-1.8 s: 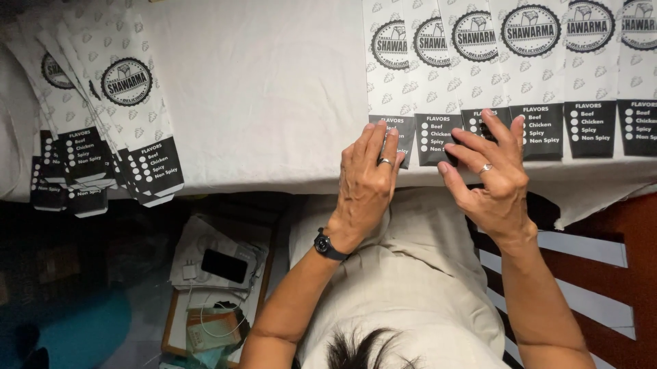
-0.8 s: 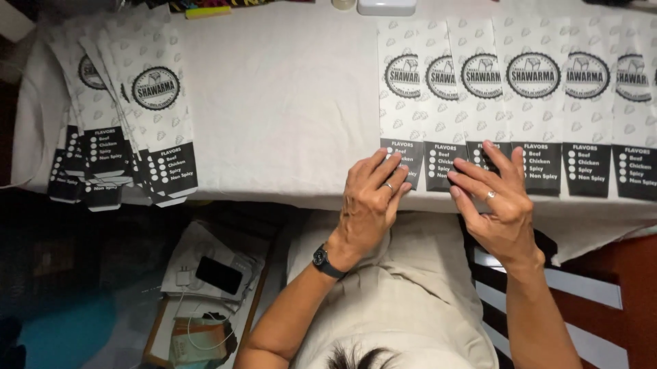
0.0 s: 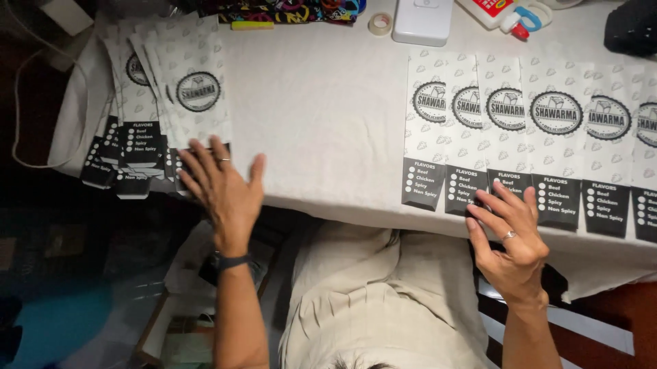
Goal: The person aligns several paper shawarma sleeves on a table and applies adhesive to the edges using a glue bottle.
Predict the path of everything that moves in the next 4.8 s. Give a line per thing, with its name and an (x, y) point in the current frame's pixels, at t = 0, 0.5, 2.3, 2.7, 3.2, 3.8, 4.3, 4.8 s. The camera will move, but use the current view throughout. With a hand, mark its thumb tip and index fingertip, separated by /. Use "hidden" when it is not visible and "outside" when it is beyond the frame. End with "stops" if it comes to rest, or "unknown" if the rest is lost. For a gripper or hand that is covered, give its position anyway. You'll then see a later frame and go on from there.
paper shawarma sleeve: (199, 111) (309, 114) (309, 113) (381, 120) (392, 128) stops
paper shawarma sleeve: hidden (281, 111) (277, 110) (311, 116) stops
left hand: (259, 155)/(210, 136) (395, 178)/(358, 140) (288, 145)/(257, 150) (363, 171)/(351, 158) (389, 194)/(381, 169) (390, 208)/(389, 202) (387, 208)/(385, 199) (381, 198)/(380, 196)
right hand: (470, 218)/(470, 210) (444, 215)/(442, 208) (595, 55)/(586, 67) (398, 185)/(386, 180) (430, 201)/(429, 188) (420, 205)/(420, 202) (392, 205)/(394, 200) (394, 199)/(400, 203)

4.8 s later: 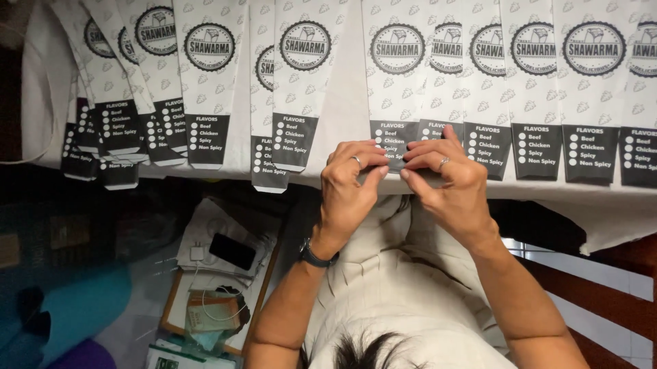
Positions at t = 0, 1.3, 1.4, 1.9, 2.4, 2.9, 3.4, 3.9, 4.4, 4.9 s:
paper shawarma sleeve: (301, 79) (347, 83) stops
paper shawarma sleeve: (264, 96) (264, 96) (264, 96) (264, 96) (264, 96) (265, 98) (295, 87) (290, 89) stops
left hand: (387, 167)/(386, 165) (358, 158)/(365, 135) (357, 158)/(362, 138) (350, 177)/(346, 163) (342, 161)/(343, 158) (286, 153)/(279, 128) (341, 139)/(324, 110) (308, 178)/(304, 158) (305, 174)/(301, 161) (300, 164)/(297, 162)
right hand: (402, 168)/(409, 172) (406, 173)/(395, 165) (407, 173)/(396, 162) (356, 174)/(358, 168) (359, 165)/(365, 167) (362, 168)/(351, 163) (360, 170)/(347, 163) (317, 175)/(313, 168) (308, 171)/(311, 167) (310, 166)/(313, 167)

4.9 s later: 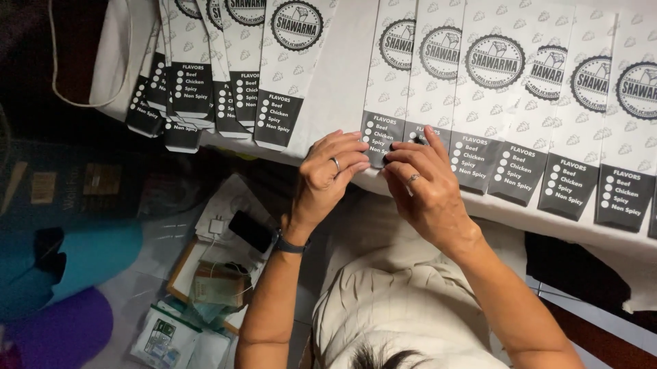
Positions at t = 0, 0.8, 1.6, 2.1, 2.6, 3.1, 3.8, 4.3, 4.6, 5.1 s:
paper shawarma sleeve: (288, 59) (288, 61) (357, 62) (356, 64) (355, 70) (353, 72) (350, 73) stops
paper shawarma sleeve: hidden hidden (249, 51) (249, 51) (249, 51) (249, 51) (249, 51) (247, 54) (218, 45) (219, 50)
left hand: (372, 163)/(369, 160) (322, 130)/(311, 112) (355, 148)/(341, 118) (335, 165)/(338, 135) (328, 164)/(329, 149) (326, 160)/(328, 153) (331, 152)/(321, 148) (276, 109)/(243, 86) (227, 96)/(201, 76) (217, 91)/(213, 86)
right hand: (384, 167)/(387, 168) (386, 166)/(387, 168) (389, 167)/(383, 164) (335, 165)/(340, 143) (335, 164)/(340, 156) (335, 164)/(342, 162) (340, 156)/(344, 155) (344, 160)/(339, 156) stops

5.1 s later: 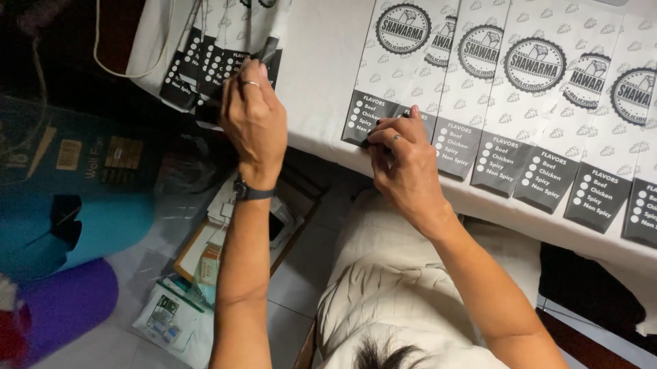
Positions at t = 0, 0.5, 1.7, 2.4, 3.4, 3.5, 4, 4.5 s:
paper shawarma sleeve: (267, 27) (279, 31) (308, 48) (335, 56) (341, 50) stops
left hand: (259, 67)/(256, 62) (283, 78)/(275, 84) (266, 58)/(263, 31) (312, 107)/(291, 78) (338, 129)/(331, 108) (340, 131)/(331, 108) (319, 136)/(321, 121) (317, 124)/(314, 121)
right hand: (375, 143)/(371, 143) (374, 142)/(362, 136) (321, 95)/(317, 93) (325, 138)/(321, 112) (356, 144)/(356, 130) (358, 144)/(357, 129) (325, 138)/(331, 132) (333, 131)/(336, 133)

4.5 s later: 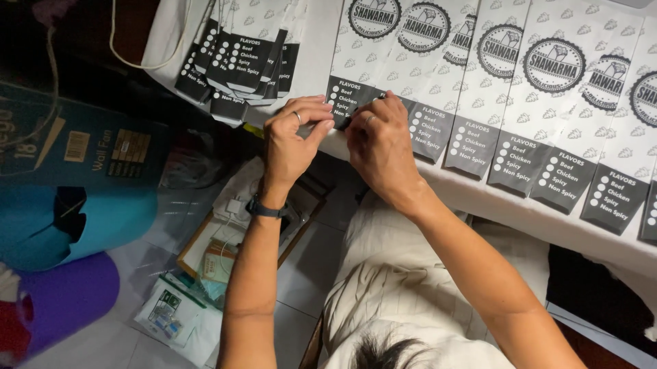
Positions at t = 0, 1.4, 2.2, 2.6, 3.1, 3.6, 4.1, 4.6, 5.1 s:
paper shawarma sleeve: hidden (265, 19) (265, 12) (303, 26) (315, 34) (316, 34) (320, 37) (319, 39) (324, 38)
left hand: (335, 120)/(333, 117) (275, 55)/(268, 59) (257, 37)/(245, 25) (304, 70)/(298, 71) (309, 117)/(298, 91) (299, 119)/(302, 96) (293, 115)/(296, 103) (292, 104)/(291, 102) (277, 103)/(295, 95)
right hand: (350, 128)/(353, 129) (362, 127)/(352, 133) (359, 125)/(353, 133) (362, 126)/(356, 135) (357, 133)/(338, 121) (297, 121)/(302, 110) (302, 123)/(305, 108) (304, 112)/(309, 113) (321, 111)/(312, 116)

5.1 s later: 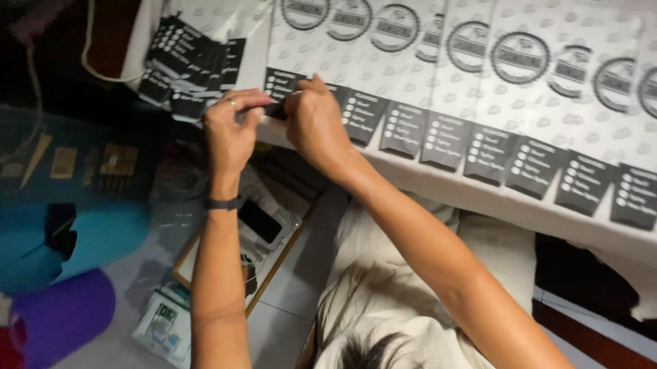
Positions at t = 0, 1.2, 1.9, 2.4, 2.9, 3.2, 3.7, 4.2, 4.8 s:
paper shawarma sleeve: (296, 45) (326, 33) (326, 33) hidden hidden hidden hidden hidden hidden
left hand: (253, 111)/(270, 102) (317, 127)/(324, 158) (499, 134)/(521, 132) outside outside outside outside outside outside
right hand: (298, 117)/(289, 121) outside outside outside outside outside outside outside outside

